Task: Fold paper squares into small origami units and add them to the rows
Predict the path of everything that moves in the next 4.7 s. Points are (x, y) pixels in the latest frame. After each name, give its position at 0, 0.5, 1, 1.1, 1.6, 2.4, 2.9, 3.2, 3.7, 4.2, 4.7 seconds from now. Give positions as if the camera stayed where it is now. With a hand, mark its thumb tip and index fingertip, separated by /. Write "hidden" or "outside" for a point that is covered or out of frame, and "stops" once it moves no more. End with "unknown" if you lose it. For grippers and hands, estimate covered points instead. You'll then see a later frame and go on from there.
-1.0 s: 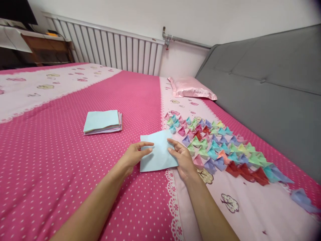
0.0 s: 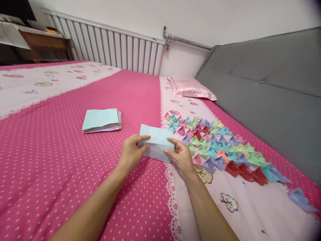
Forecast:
light blue paper sheet: (156, 143) (158, 136) (159, 143) (160, 144) (158, 136) (155, 141) (156, 146) (160, 140) (163, 141) (156, 149) (151, 140)
left hand: (147, 146)/(150, 137) (147, 140)/(150, 138) (153, 144)/(156, 144) (154, 146)/(158, 145) (145, 136)/(146, 131) (152, 140)/(156, 137) (155, 144)/(158, 143) (157, 143)/(161, 145) (156, 141)/(163, 144) (156, 145)/(158, 142) (148, 138)/(152, 135)
right hand: (165, 150)/(168, 138) (171, 145)/(170, 141) (165, 148)/(163, 144) (165, 149)/(162, 146) (175, 144)/(172, 140) (165, 157)/(156, 159) (164, 152)/(162, 148) (167, 148)/(167, 146) (169, 147)/(170, 143) (162, 155)/(164, 155) (165, 153)/(158, 147)

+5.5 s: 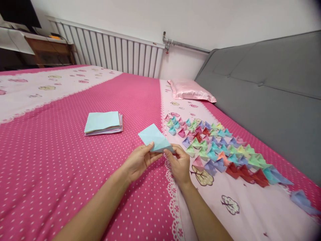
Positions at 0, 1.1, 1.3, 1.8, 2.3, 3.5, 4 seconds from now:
light blue paper sheet: (156, 139) (161, 145) (162, 145) (159, 141) (158, 138) (164, 143) (161, 145)
left hand: (156, 143)/(162, 143) (166, 153)/(165, 159) (164, 151)/(163, 156) (159, 145)/(160, 153) (155, 143)/(152, 154) (156, 149)/(160, 136) (156, 146)/(155, 142)

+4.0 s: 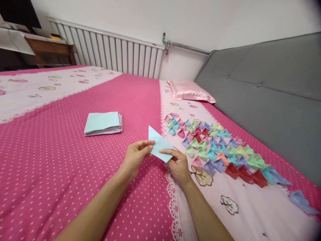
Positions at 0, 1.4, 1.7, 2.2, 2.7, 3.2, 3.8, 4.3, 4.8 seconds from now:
light blue paper sheet: (160, 145) (164, 145) (164, 146) (162, 142) (158, 138) (163, 154) (164, 159) (167, 160) (171, 159)
left hand: (155, 146)/(155, 142) (163, 154)/(159, 135) (163, 155)/(158, 135) (160, 147)/(158, 152) (154, 141)/(153, 144) (160, 149)/(160, 154) (160, 152)/(159, 158) (162, 150)/(161, 156) (172, 159)/(168, 145)
right hand: (164, 156)/(160, 150) (165, 153)/(165, 150) (164, 152)/(165, 151) (166, 151)/(168, 145) (165, 155)/(165, 148) (174, 152)/(168, 145) (173, 149)/(170, 146) (160, 159)/(161, 147) (168, 155)/(168, 146)

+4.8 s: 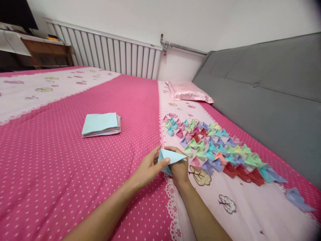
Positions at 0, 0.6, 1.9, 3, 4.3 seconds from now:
light blue paper sheet: (170, 159) (163, 155) (162, 164) (156, 156) (155, 155)
left hand: (170, 160)/(166, 146) (158, 155)/(160, 143) (167, 165)/(163, 169) (156, 148)/(158, 153) (153, 149)/(155, 152)
right hand: (167, 155)/(166, 147) (169, 153)/(162, 147) (167, 150)/(165, 151) (165, 152)/(164, 149) (158, 163)/(155, 153)

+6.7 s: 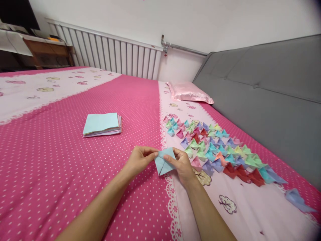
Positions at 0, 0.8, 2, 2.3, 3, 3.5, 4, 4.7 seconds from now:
light blue paper sheet: (165, 161) (158, 163) (161, 151) (159, 151) (159, 153) (162, 155) (163, 155) (164, 154)
left hand: (161, 154)/(162, 155) (160, 150)/(158, 156) (160, 156)/(163, 149) (150, 150)/(159, 146) (150, 147)/(160, 148) (157, 159)/(165, 152) (164, 159)/(167, 152) (161, 153)/(157, 153)
right hand: (165, 156)/(164, 152) (163, 159)/(165, 159) (166, 154)/(165, 148) (174, 155)/(172, 143) (169, 155)/(168, 147) (165, 157)/(164, 152) (167, 153)/(165, 153) (169, 151)/(167, 151)

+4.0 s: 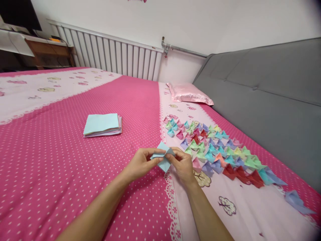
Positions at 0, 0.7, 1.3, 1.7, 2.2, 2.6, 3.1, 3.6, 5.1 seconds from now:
light blue paper sheet: (164, 156) (164, 155) (165, 156) (162, 163) (163, 168) (159, 157) (161, 157) (161, 158) (159, 160)
left hand: (164, 159)/(167, 153) (161, 153)/(157, 154) (162, 154)/(161, 148) (163, 157)/(159, 166) (164, 162)/(155, 169) (161, 153)/(160, 159) (163, 153)/(163, 156) (162, 152)/(163, 156) (163, 160)/(164, 162)
right hand: (167, 154)/(165, 154) (169, 151)/(167, 151) (171, 151)/(175, 145) (164, 157)/(164, 151) (165, 155)/(164, 157) (162, 158)/(163, 154) (169, 153)/(168, 156) (174, 149)/(170, 160) (165, 155)/(172, 152)

